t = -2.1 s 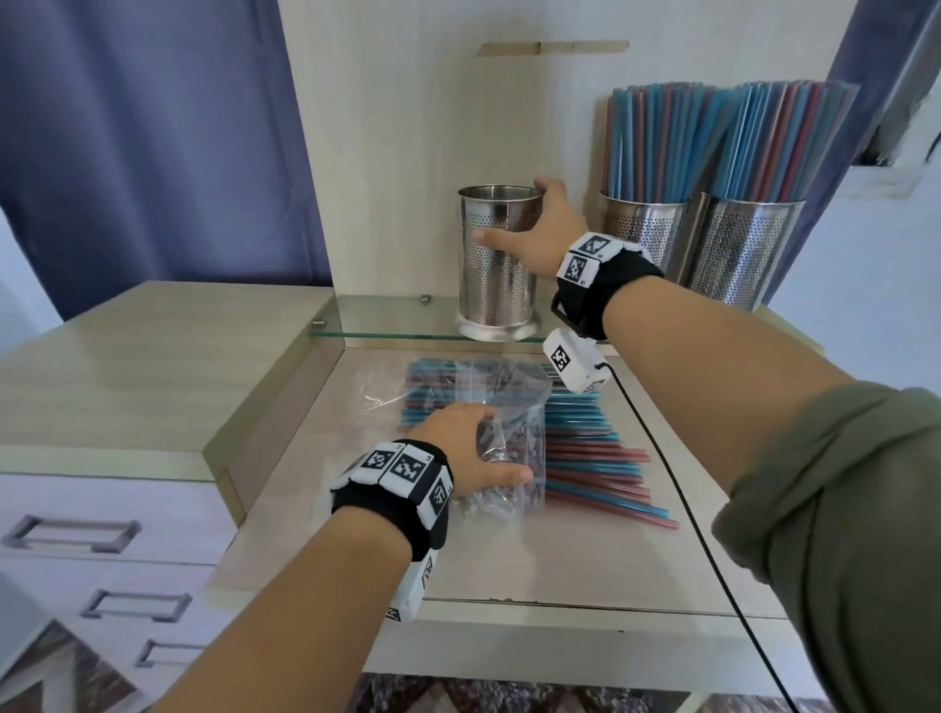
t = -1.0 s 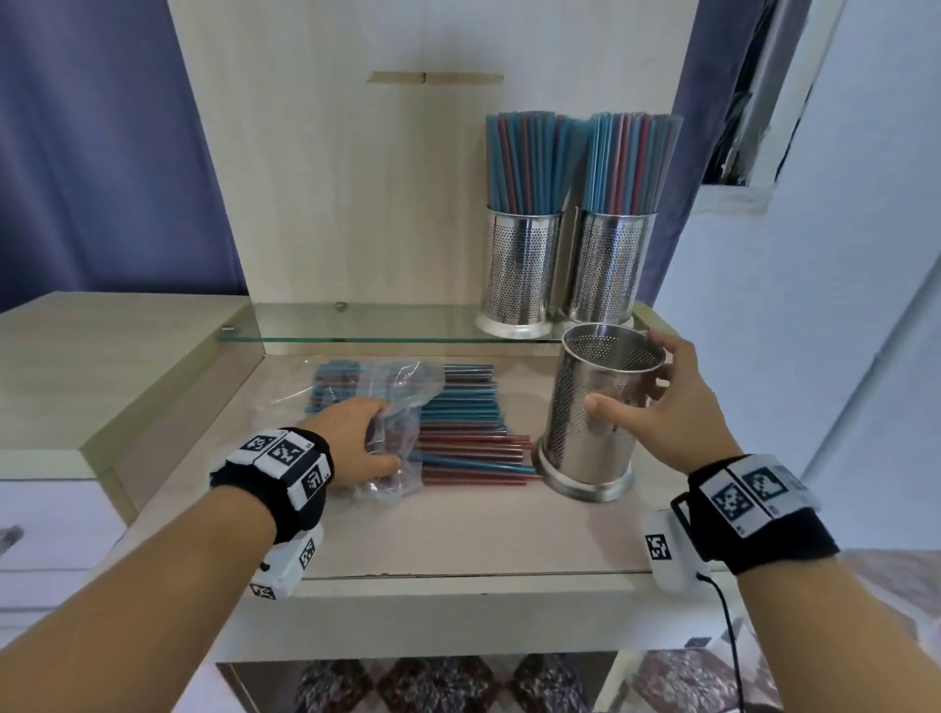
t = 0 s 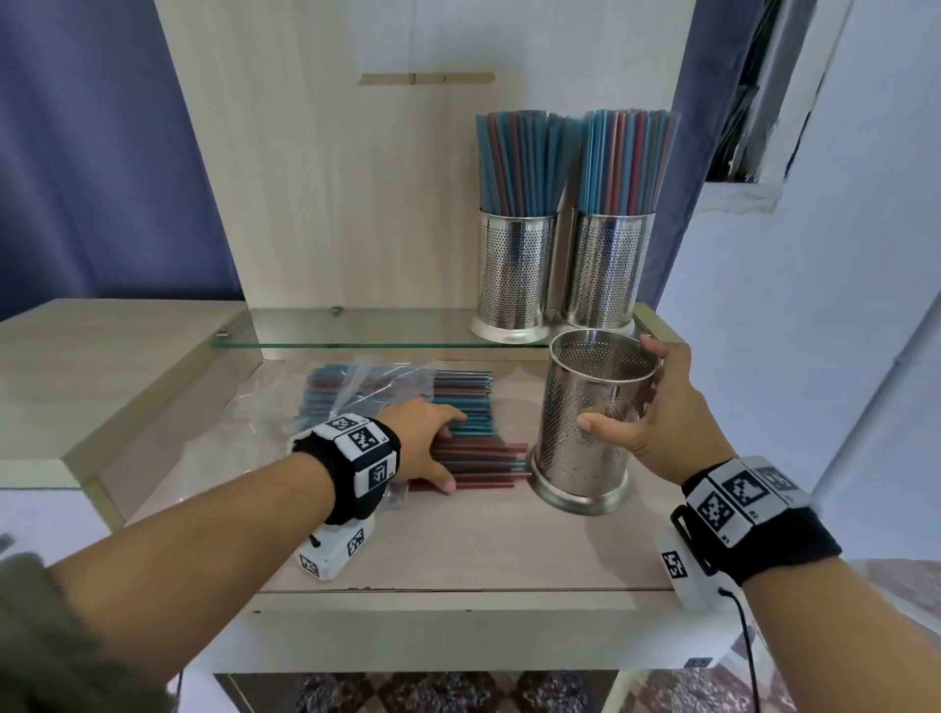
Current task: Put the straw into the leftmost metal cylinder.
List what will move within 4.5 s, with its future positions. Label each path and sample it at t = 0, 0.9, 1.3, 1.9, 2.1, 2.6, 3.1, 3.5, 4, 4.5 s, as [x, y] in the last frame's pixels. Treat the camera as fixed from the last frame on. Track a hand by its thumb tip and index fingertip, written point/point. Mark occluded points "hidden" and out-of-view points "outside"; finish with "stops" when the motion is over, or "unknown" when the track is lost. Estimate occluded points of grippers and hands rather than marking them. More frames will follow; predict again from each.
bunch of red and blue straws: [468, 463] [442, 305] [451, 289] [633, 341] [634, 357] [628, 398] [596, 406] [508, 385] [462, 372] [461, 377]
left hand: [459, 484]/[464, 411] [463, 315]/[463, 280] [506, 291]/[502, 300] [475, 433]/[468, 391] [462, 494]/[467, 416] [463, 459]/[485, 418] [490, 359]/[509, 310] [492, 323]/[510, 305] [410, 281]/[468, 289] [493, 276]/[465, 222]
right hand: [576, 421]/[634, 345] [578, 425]/[636, 345] [457, 398]/[535, 278] [584, 361]/[607, 316] [581, 377]/[598, 349] [574, 415]/[587, 395] [536, 423]/[555, 400] [438, 456]/[482, 409] [446, 438]/[467, 438] [441, 438]/[466, 377]

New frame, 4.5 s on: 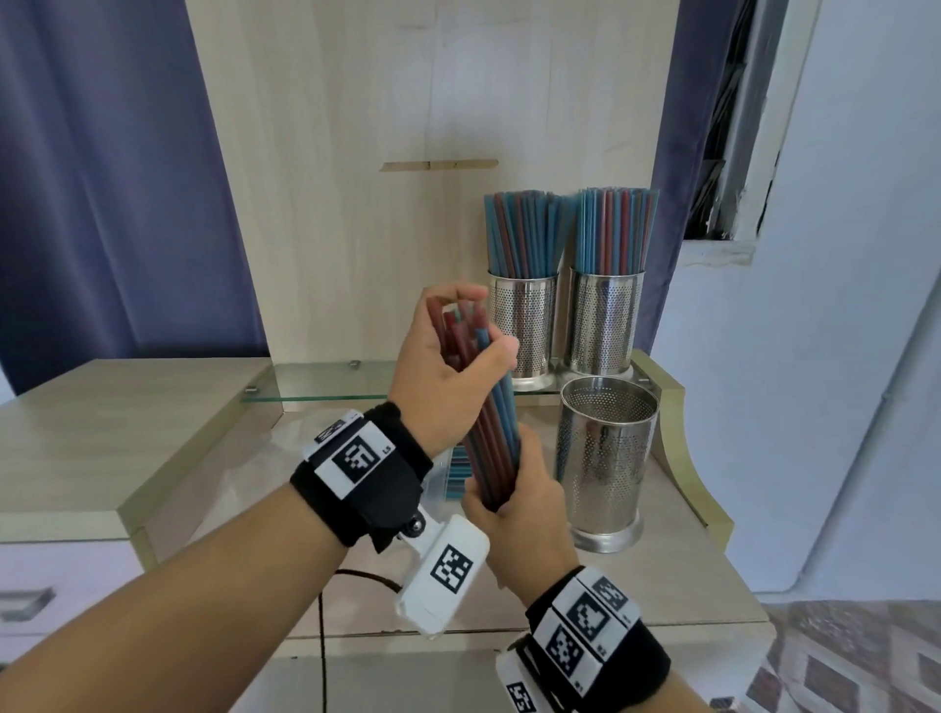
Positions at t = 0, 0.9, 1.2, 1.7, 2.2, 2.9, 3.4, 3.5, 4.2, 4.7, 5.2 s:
clear plastic bag: [272, 478] [272, 478] [272, 478] [272, 478] [272, 478] [272, 478] [272, 478] [396, 470] [295, 451] stops
bunch of red and blue straws: [488, 423] [542, 450] [562, 463] [758, 261] [676, 317] [616, 362] [596, 364] stops
bunch of mostly blue straws: hidden hidden hidden hidden hidden hidden [491, 470] [491, 470] [491, 470] [479, 470] [476, 391]
left hand: [513, 337]/[489, 295] [579, 381]/[582, 344] [587, 438]/[586, 338] [583, 420]/[558, 344] [628, 457]/[589, 373] [621, 459]/[584, 373] [488, 458]/[473, 380] [468, 457]/[455, 395] [479, 497]/[472, 424] [467, 483]/[483, 434] [492, 402]/[504, 379]
right hand: [467, 480]/[488, 423] [500, 477]/[518, 476] [514, 475]/[533, 467] [659, 279]/[680, 268] [617, 319]/[625, 318] [590, 382]/[588, 362] [588, 450]/[619, 378] [585, 449]/[618, 379] [583, 452]/[622, 380] stops

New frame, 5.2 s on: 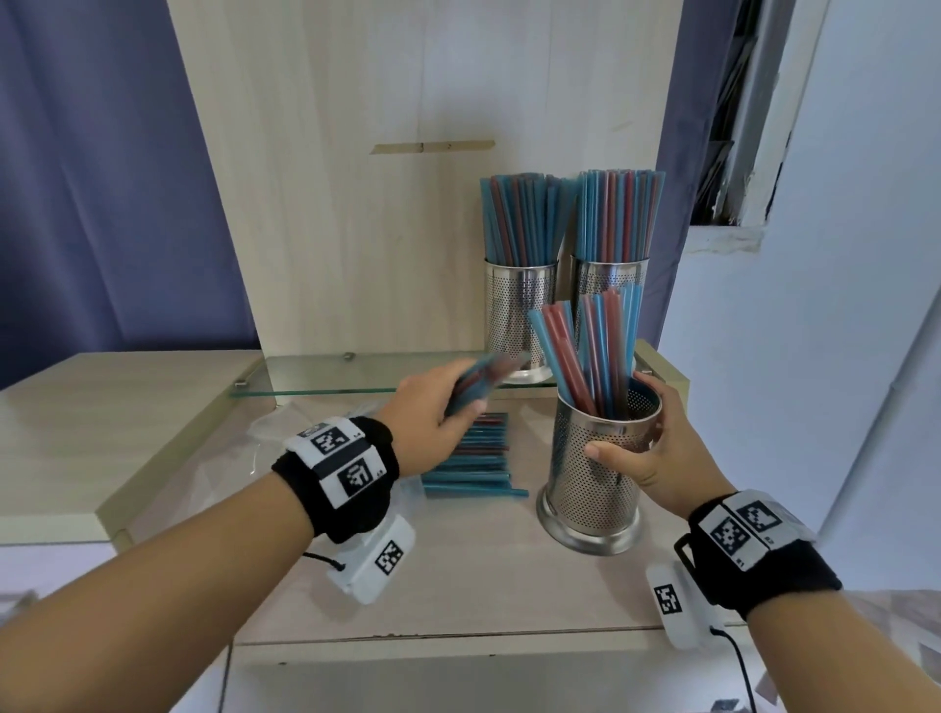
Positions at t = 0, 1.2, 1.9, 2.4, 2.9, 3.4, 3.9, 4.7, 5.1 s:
perforated metal cylinder: [597, 470] [615, 454] [615, 454] [615, 454] [615, 454] [615, 454] [615, 454] [615, 454] [609, 472]
bunch of mostly blue straws: [468, 388] [555, 422] [565, 436] [545, 431] [500, 400] [512, 395] [509, 413] [596, 448] [813, 226]
left hand: [488, 397]/[500, 373] [477, 458]/[471, 420] [474, 468]/[482, 444] [496, 346]/[492, 339] [495, 303]/[499, 308] [531, 338]/[534, 327] [541, 258]/[560, 252] [623, 296]/[647, 248] [616, 463]/[536, 343]
right hand: [588, 454]/[621, 375] [517, 441]/[527, 432] [528, 462]/[539, 458] [497, 451]/[518, 416] [451, 437]/[483, 405] [468, 437]/[493, 400] [479, 442]/[495, 430] [542, 463]/[555, 460] [698, 239]/[721, 244]

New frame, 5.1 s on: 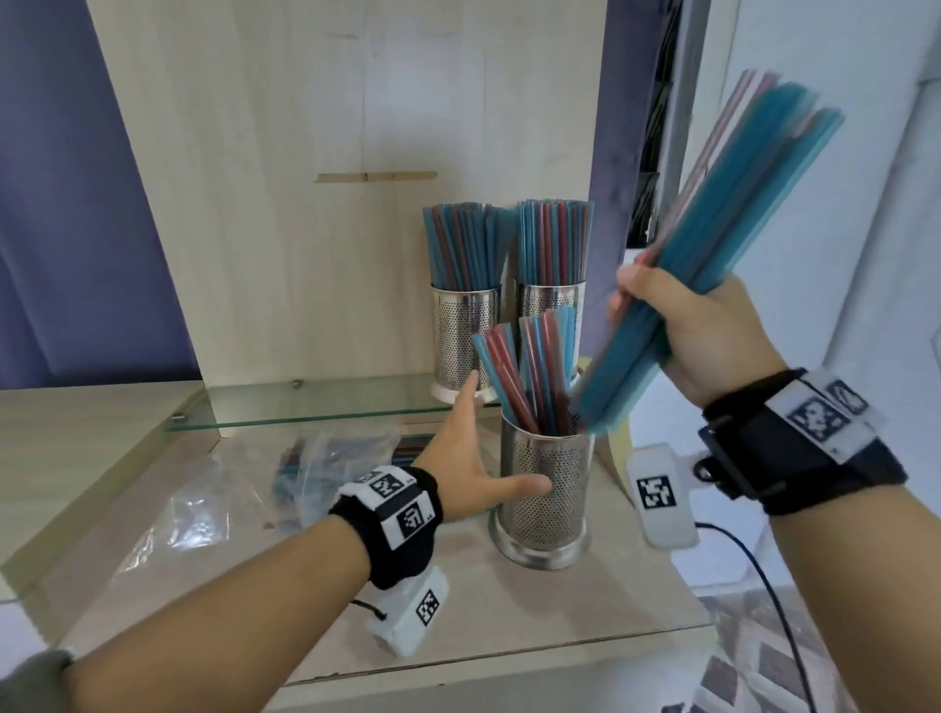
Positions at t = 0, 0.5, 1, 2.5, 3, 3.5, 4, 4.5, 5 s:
perforated metal cylinder: [545, 490] [542, 495] [537, 500] [537, 500] [540, 500] [546, 499] [547, 499] [548, 497] [541, 520]
bunch of mostly blue straws: [703, 257] [583, 348] [548, 370] [538, 385] stops
bunch of blue straws with a few red: hidden hidden hidden [439, 489] [429, 486] [424, 457] [362, 358] [386, 440] [425, 458]
left hand: [554, 480]/[480, 365] [567, 475]/[520, 389] [564, 479]/[515, 388] [428, 507]/[417, 458] [418, 505]/[420, 450] [416, 470]/[419, 456] [389, 359]/[396, 392] [409, 435]/[419, 470] [445, 483]/[449, 485]
right hand: [612, 268]/[630, 273] [536, 366]/[558, 351] [499, 416]/[534, 378] [513, 464]/[560, 396] [515, 467]/[565, 398] [523, 466]/[571, 398] [525, 467]/[570, 399] [519, 462]/[570, 398] [404, 462]/[429, 397]

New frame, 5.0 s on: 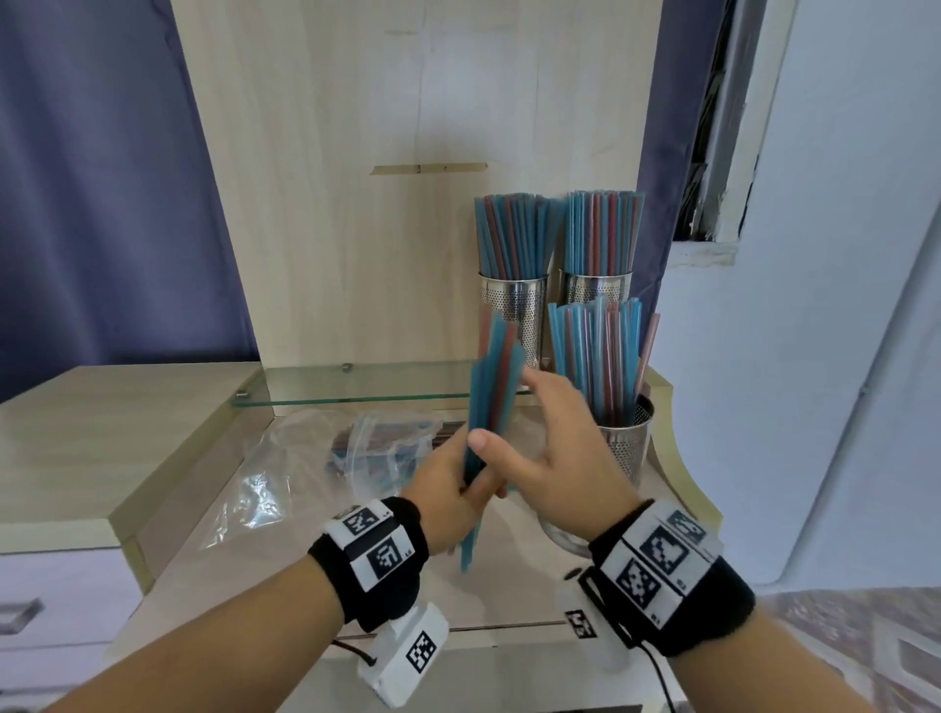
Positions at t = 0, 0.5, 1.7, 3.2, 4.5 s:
bunch of blue straws with a few red: [485, 434] [581, 425] [585, 439] [490, 400] [515, 418]
left hand: [501, 459]/[504, 461] [499, 512]/[495, 434] [467, 443]/[466, 432] [486, 350]/[520, 343] [500, 259]/[525, 224]
right hand: [472, 434]/[490, 376] [552, 393]/[539, 417] [566, 400]/[561, 436] [444, 427]/[480, 392] [470, 410]/[488, 391]

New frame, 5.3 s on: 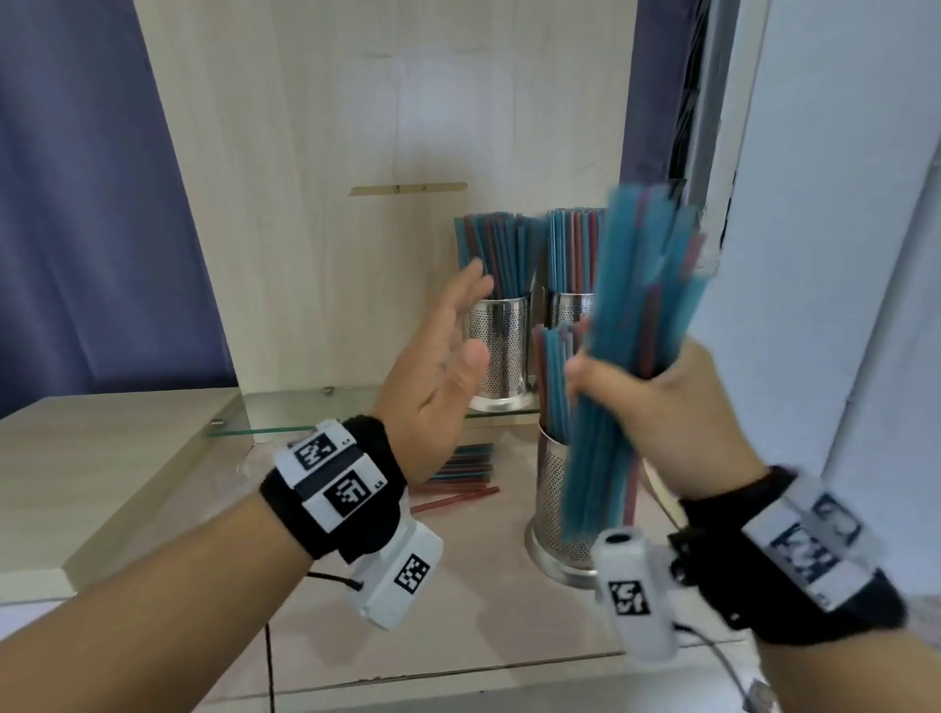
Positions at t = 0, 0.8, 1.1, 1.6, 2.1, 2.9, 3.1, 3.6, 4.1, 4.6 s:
perforated metal cylinder: [559, 507] [590, 504] [586, 505] [581, 507] [583, 507] [589, 506] [580, 501] [574, 485] stops
clear plastic bag: [257, 478] [257, 478] [257, 478] [257, 478] [257, 478] [257, 478] [257, 478] [309, 504] [273, 535] [273, 535]
bunch of blue straws with a few red: [625, 368] [680, 268] [619, 336] [592, 374] [582, 380] stops
small bunch of red and blue straws: hidden [445, 471] [445, 471] [445, 471] [445, 471] [445, 471] [445, 471] [445, 471] [424, 520] [436, 510]
left hand: [502, 344]/[480, 279] [613, 484]/[547, 385] [611, 481]/[547, 384] [607, 482]/[549, 385] [610, 480]/[550, 386] [476, 426]/[458, 376] [430, 454]/[419, 422] [397, 564]/[414, 464] [401, 572]/[441, 475] [424, 534]/[441, 472]
right hand: [567, 357]/[578, 341] [633, 247]/[655, 238] [581, 335]/[603, 317] [563, 383]/[610, 338] [595, 387]/[646, 328] [562, 450]/[600, 397] stops

